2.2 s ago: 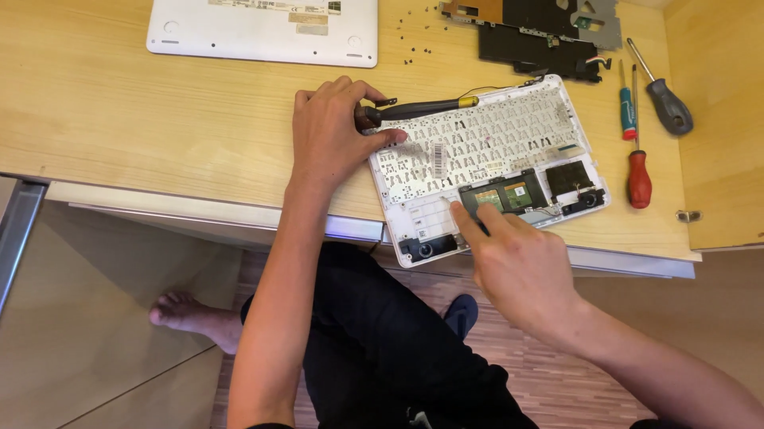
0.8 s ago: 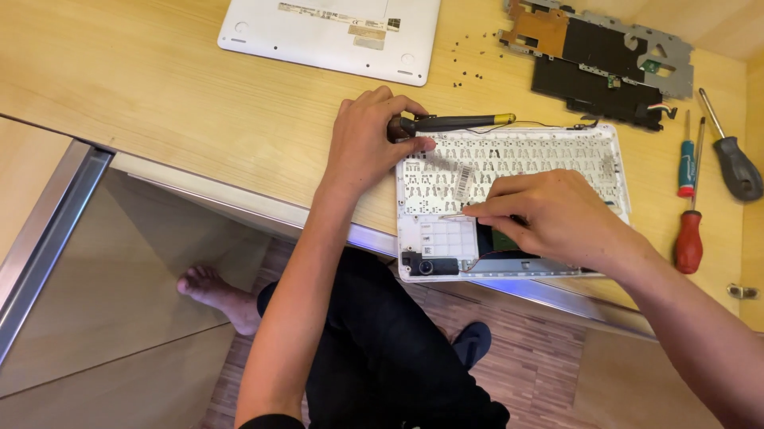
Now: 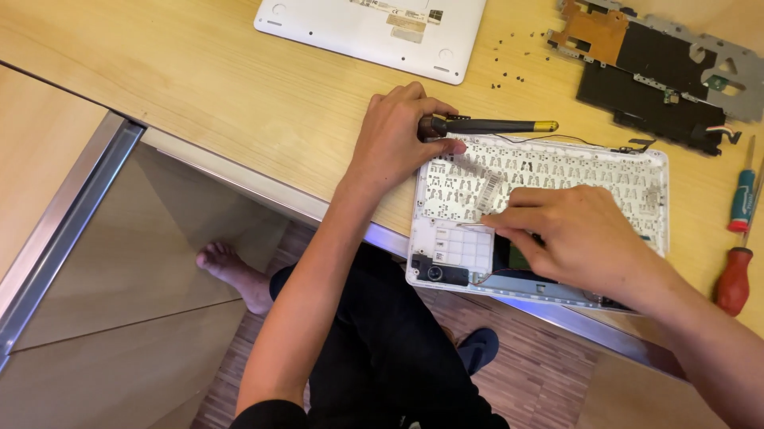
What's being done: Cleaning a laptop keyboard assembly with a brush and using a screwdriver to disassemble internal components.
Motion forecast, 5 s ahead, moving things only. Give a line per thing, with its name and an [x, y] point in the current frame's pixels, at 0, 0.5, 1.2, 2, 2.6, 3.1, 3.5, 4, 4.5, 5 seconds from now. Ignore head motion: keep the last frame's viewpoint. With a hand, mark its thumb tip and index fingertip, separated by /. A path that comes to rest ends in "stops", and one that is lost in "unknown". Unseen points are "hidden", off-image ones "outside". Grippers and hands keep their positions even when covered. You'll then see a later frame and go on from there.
white laptop keyboard assembly: [540, 222] [535, 234] stops
black brush with yellow tip: [474, 126] [481, 114] [484, 109] [486, 109] [485, 112] [484, 111] stops
left hand: [458, 151]/[452, 118] [461, 136]/[456, 114] [470, 122]/[458, 107] stops
right hand: [497, 230]/[497, 238] [492, 226]/[479, 224] [503, 236]/[491, 221] [509, 237]/[488, 221] [505, 235]/[488, 225] [486, 228]/[478, 226] [501, 232]/[513, 240] [508, 239]/[513, 240] [507, 237]/[511, 240] [503, 238]/[499, 232]

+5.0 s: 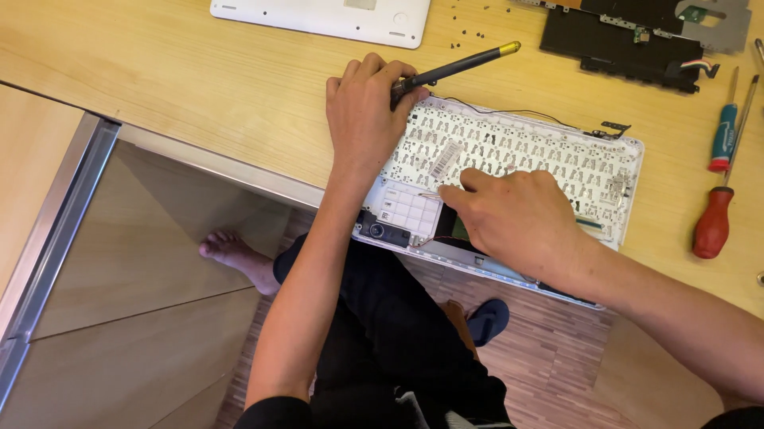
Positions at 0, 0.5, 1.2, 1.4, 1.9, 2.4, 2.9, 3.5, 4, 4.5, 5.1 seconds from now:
small teal flathead screwdriver: [470, 199] [461, 197] [459, 198] [458, 196] [454, 195] [446, 193] [449, 194] [451, 193] [444, 189] [442, 190] [437, 191]
right hand: [467, 206]/[463, 201] [499, 207]/[430, 176] [450, 203]/[432, 192] [448, 201]/[434, 195] [447, 203]/[427, 194] [446, 199]/[421, 189] [443, 197]/[425, 193] [443, 197]/[423, 195] [432, 194]/[411, 192] [431, 198]/[410, 189] [447, 205]/[413, 184]

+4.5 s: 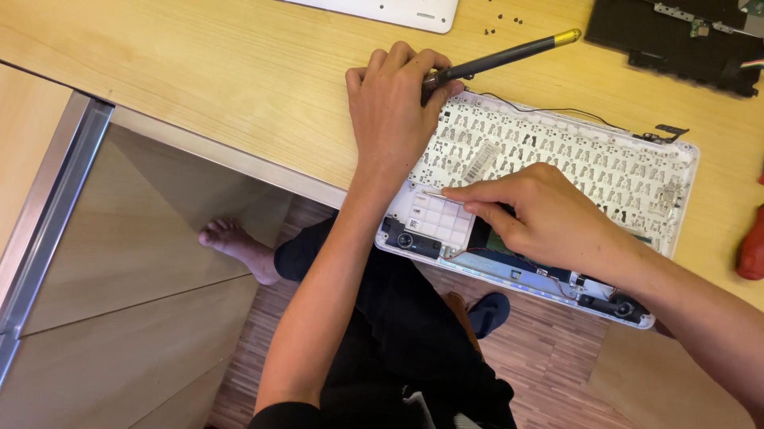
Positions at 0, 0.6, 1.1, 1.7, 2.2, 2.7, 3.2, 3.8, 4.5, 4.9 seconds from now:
small teal flathead screwdriver: [479, 199] [472, 199] [473, 199] [465, 200] [462, 204] [463, 209] [466, 195] [459, 211] [456, 206] [452, 203]
right hand: [467, 207]/[441, 196] [483, 215]/[446, 191] [497, 208]/[452, 192] [480, 222]/[439, 190] [457, 211]/[430, 191] [456, 214]/[428, 196] [459, 189]/[432, 187] [448, 219]/[425, 202] [445, 215]/[423, 202] [440, 213]/[420, 199]

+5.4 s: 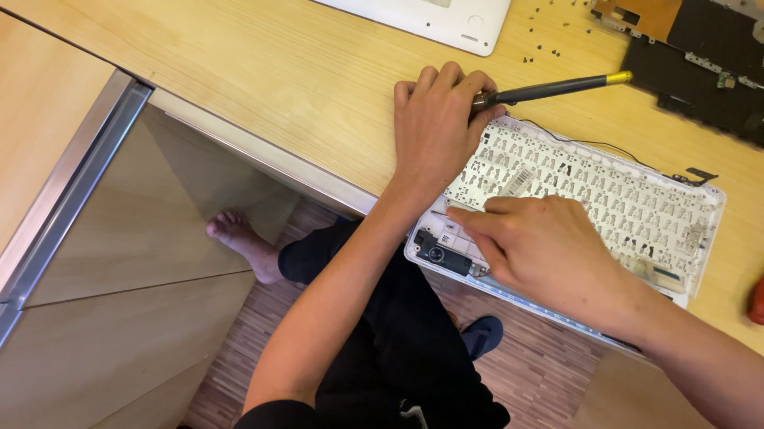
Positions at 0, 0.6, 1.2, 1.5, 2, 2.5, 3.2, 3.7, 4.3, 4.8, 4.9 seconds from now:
right hand: [468, 228]/[450, 215] [477, 234]/[455, 214] [480, 237]/[450, 225] [472, 239]/[447, 225] [471, 238]/[449, 225] [457, 233]/[440, 220] [467, 237]/[445, 213] [466, 247]/[444, 219] [471, 245]/[442, 216] [458, 223]/[436, 220] [459, 226]/[438, 218]

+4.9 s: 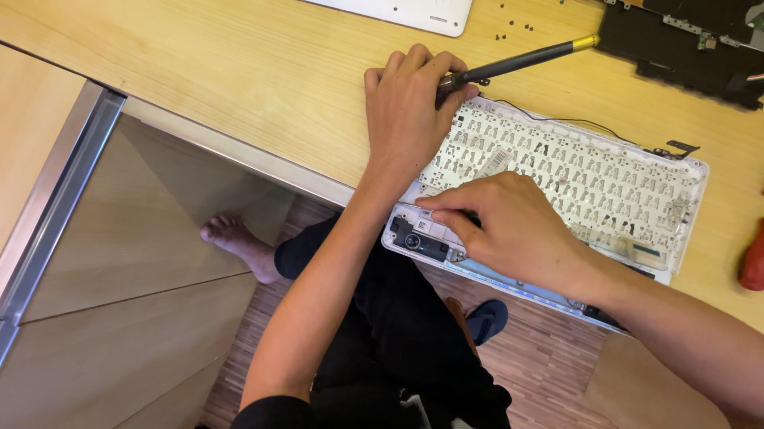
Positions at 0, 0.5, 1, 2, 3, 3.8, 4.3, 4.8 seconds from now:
small teal flathead screwdriver: [451, 210] [450, 211] [459, 205] [454, 199] stops
right hand: [437, 213]/[417, 206] [431, 217]/[415, 209] [439, 208]/[425, 204] [438, 202]/[425, 193] [477, 203]/[435, 186] [469, 200]/[432, 182] stops

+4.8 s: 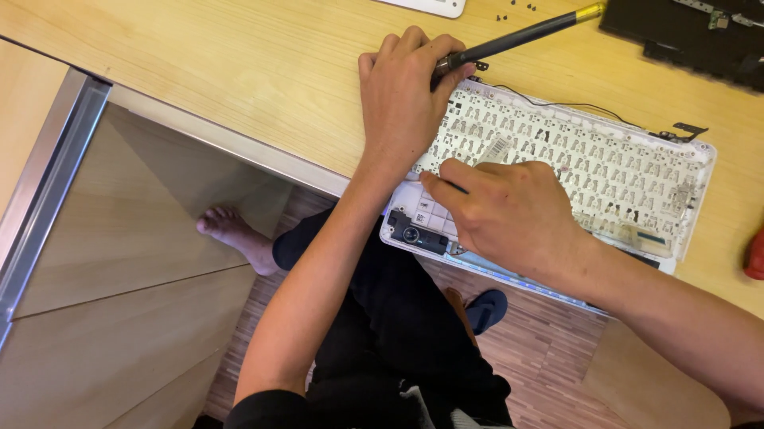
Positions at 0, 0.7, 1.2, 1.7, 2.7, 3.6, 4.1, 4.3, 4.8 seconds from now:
black brush with yellow tip: [499, 44] [497, 44] [496, 47] [495, 48] [489, 46] [629, 95] [565, 76] [417, 57] [324, 51]
small teal flathead screwdriver: [455, 186] [456, 183] [456, 183] [452, 182] [533, 128] [650, 143] [642, 149] [689, 106] [736, 127]
left hand: [474, 64]/[461, 60] [474, 62]/[461, 59] [475, 62]/[462, 59] [474, 64]/[463, 58] [466, 66]/[455, 61] [610, 132]/[610, 101] [567, 124]/[563, 110] [478, 104]/[461, 121] [300, 90]/[307, 60]
right hand: [462, 189]/[429, 176] [469, 186]/[433, 172] [467, 189]/[432, 172] [462, 188]/[430, 174] [520, 127]/[500, 122] [641, 139]/[637, 126] [646, 153]/[643, 138] [707, 106]/[702, 91] [758, 142]/[748, 125]

